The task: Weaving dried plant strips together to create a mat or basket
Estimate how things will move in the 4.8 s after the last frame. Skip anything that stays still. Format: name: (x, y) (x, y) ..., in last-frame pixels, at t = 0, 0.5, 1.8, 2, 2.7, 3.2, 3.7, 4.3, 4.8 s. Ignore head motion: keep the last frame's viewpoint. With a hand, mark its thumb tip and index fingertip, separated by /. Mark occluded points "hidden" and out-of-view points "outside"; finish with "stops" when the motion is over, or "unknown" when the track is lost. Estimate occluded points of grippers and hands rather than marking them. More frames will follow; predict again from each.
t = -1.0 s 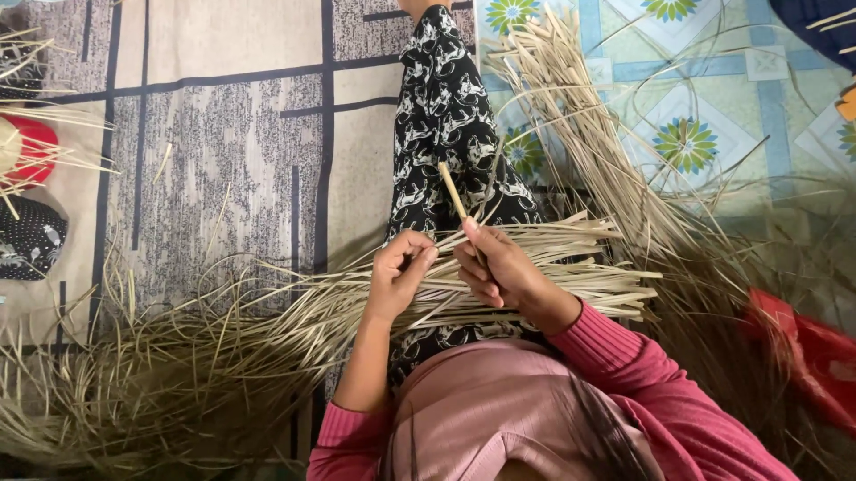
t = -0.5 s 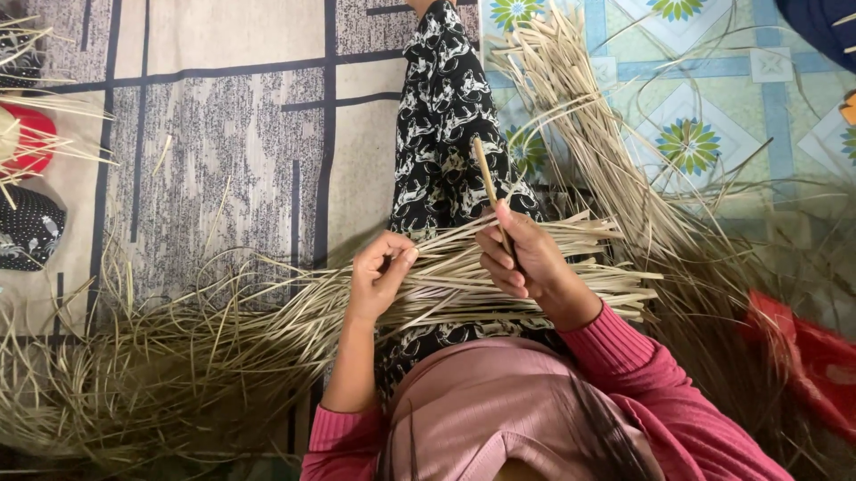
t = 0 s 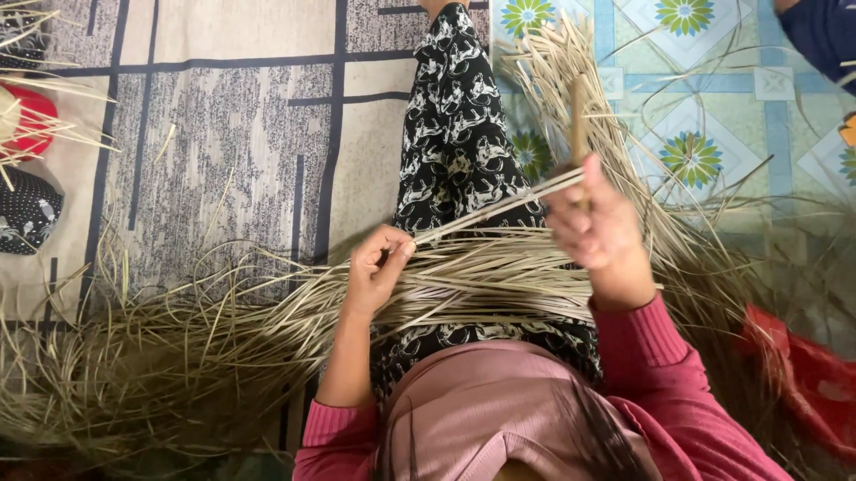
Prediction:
flat bamboo scraper: (579, 147) (454, 228) (601, 151) (541, 184) (481, 227) (505, 209) (609, 151) (549, 189) (525, 195)
thin pair of dried plant strips: (506, 204) (477, 198) (528, 201) (481, 168) (527, 204) (546, 216) (532, 197) (512, 170) (502, 175)
left hand: (413, 240)/(415, 241) (437, 233)/(441, 232) (402, 262)/(401, 266) (420, 244)/(421, 239) (482, 240)/(486, 232) (462, 252)/(467, 246) (413, 246)/(415, 252) (436, 223)/(443, 237) (458, 219)/(467, 235)
right hand: (601, 150)/(584, 191) (473, 219)/(455, 257) (616, 141)/(600, 179) (609, 146)/(546, 196) (493, 239)/(481, 252) (519, 205)/(517, 226) (627, 148)/(593, 180) (553, 213)/(535, 199) (535, 203)/(516, 211)

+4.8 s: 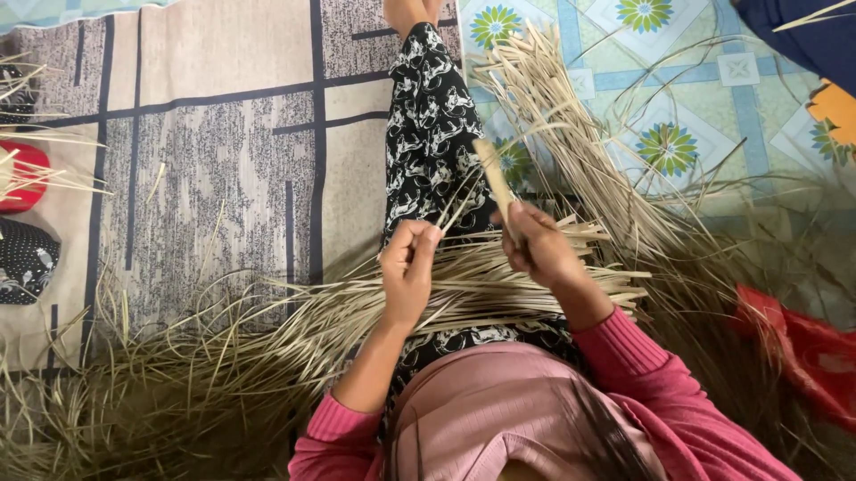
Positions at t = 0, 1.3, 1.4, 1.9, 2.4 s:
flat bamboo scraper: (504, 198) (539, 176) (556, 159) (443, 222) (457, 213)
thin pair of dried plant strips: (473, 180) (515, 221) (516, 222) (476, 201) (489, 206)
left hand: (436, 227)/(446, 242) (422, 263)/(425, 268) (409, 267)/(412, 270) (425, 242)/(430, 249) (430, 268)/(432, 270)
right hand: (515, 204)/(498, 214) (562, 177)/(566, 222) (585, 167)/(586, 214) (455, 245)/(458, 254) (469, 226)/(494, 261)

